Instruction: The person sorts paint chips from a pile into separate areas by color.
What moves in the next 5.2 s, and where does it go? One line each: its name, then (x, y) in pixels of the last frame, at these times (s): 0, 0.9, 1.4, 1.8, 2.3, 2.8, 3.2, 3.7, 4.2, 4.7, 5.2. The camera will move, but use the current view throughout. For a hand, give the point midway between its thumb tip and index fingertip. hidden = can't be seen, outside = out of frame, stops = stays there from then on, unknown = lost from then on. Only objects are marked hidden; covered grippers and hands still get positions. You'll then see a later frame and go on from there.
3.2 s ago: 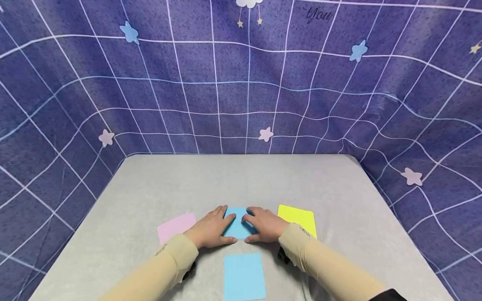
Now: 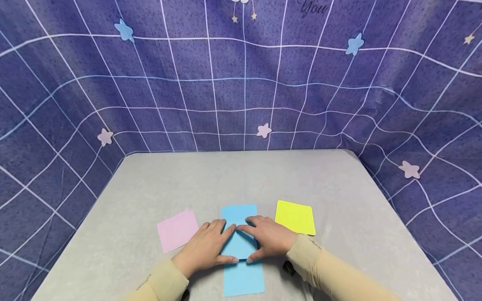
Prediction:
light blue square paint chip: (240, 242) (242, 253) (242, 255) (242, 255) (242, 255) (242, 255) (243, 259) (242, 274) stops
light blue square paint chip: (240, 215) (240, 215) (240, 215) (240, 215) (240, 215) (240, 215) (240, 215) (240, 218) (240, 219) (241, 222) (241, 225)
left hand: (232, 242) (234, 254) (231, 243) (227, 220) (225, 218) (229, 223) (229, 225) stops
right hand: (237, 244) (239, 253) (240, 248) (241, 220) (240, 217) (240, 222) (240, 223) stops

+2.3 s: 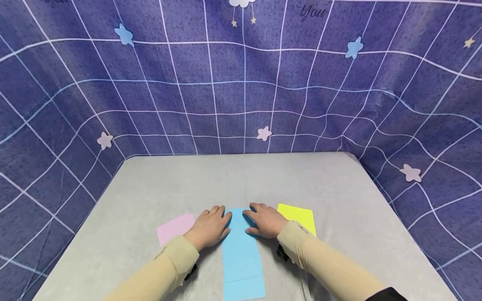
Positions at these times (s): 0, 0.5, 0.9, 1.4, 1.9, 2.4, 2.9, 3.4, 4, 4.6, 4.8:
light blue square paint chip: (242, 259) (242, 260) (242, 264) (241, 282) stops
light blue square paint chip: (239, 224) (239, 224) (239, 224) (240, 223) (240, 224) (240, 226) (241, 229) (241, 234) (242, 245) (243, 251) (243, 252)
left hand: (225, 222) (229, 227) (229, 229) (230, 228) (231, 226) (231, 227) (232, 229) (233, 235) (234, 246) (236, 252) (235, 251)
right hand: (240, 221) (240, 225) (240, 227) (239, 226) (239, 226) (237, 227) (237, 230) (239, 235) (242, 249) (242, 255) (243, 256)

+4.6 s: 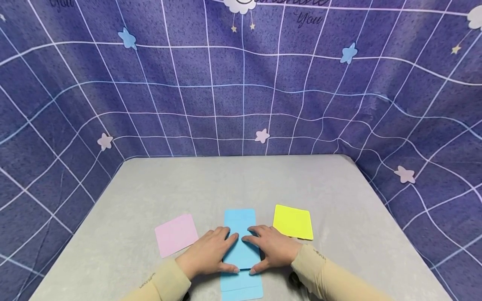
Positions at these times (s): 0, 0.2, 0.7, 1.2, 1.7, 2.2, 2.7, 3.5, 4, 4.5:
light blue square paint chip: (242, 250) (242, 252) (241, 252) (241, 252) (241, 252) (242, 257) (244, 262) (247, 268) stops
left hand: (234, 251) (234, 251) (230, 227) (230, 216) (228, 222) (231, 227) stops
right hand: (240, 255) (241, 255) (241, 227) (239, 219) (240, 221) (239, 224) (238, 228) stops

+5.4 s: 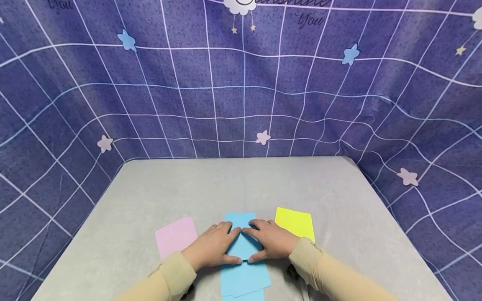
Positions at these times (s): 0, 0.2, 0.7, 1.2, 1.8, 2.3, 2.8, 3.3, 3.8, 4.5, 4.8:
light blue square paint chip: (243, 243) (244, 247) (245, 254) (244, 254) (244, 254) (244, 254) (247, 260) (249, 265) (251, 266) (253, 272) (253, 272)
light blue square paint chip: (240, 220) (240, 220) (240, 220) (240, 220) (240, 220) (240, 220) (240, 220) (242, 228) stops
left hand: (236, 244) (237, 248) (237, 255) (233, 236) (231, 218) (233, 222) (235, 228) stops
right hand: (240, 244) (241, 248) (243, 252) (244, 231) (240, 221) (240, 223) (240, 223) (239, 225) (237, 230) stops

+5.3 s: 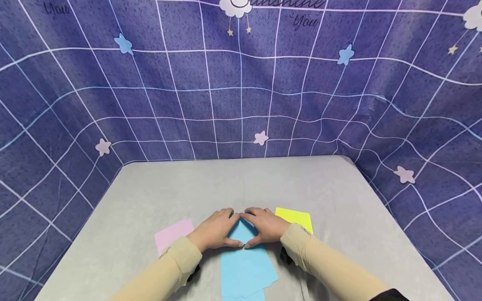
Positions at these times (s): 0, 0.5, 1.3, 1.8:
light blue square paint chip: (242, 232) (244, 235) (247, 247) (247, 251)
left hand: (236, 230) (238, 233) (241, 245) (239, 249)
right hand: (237, 230) (238, 232) (242, 246) (244, 242)

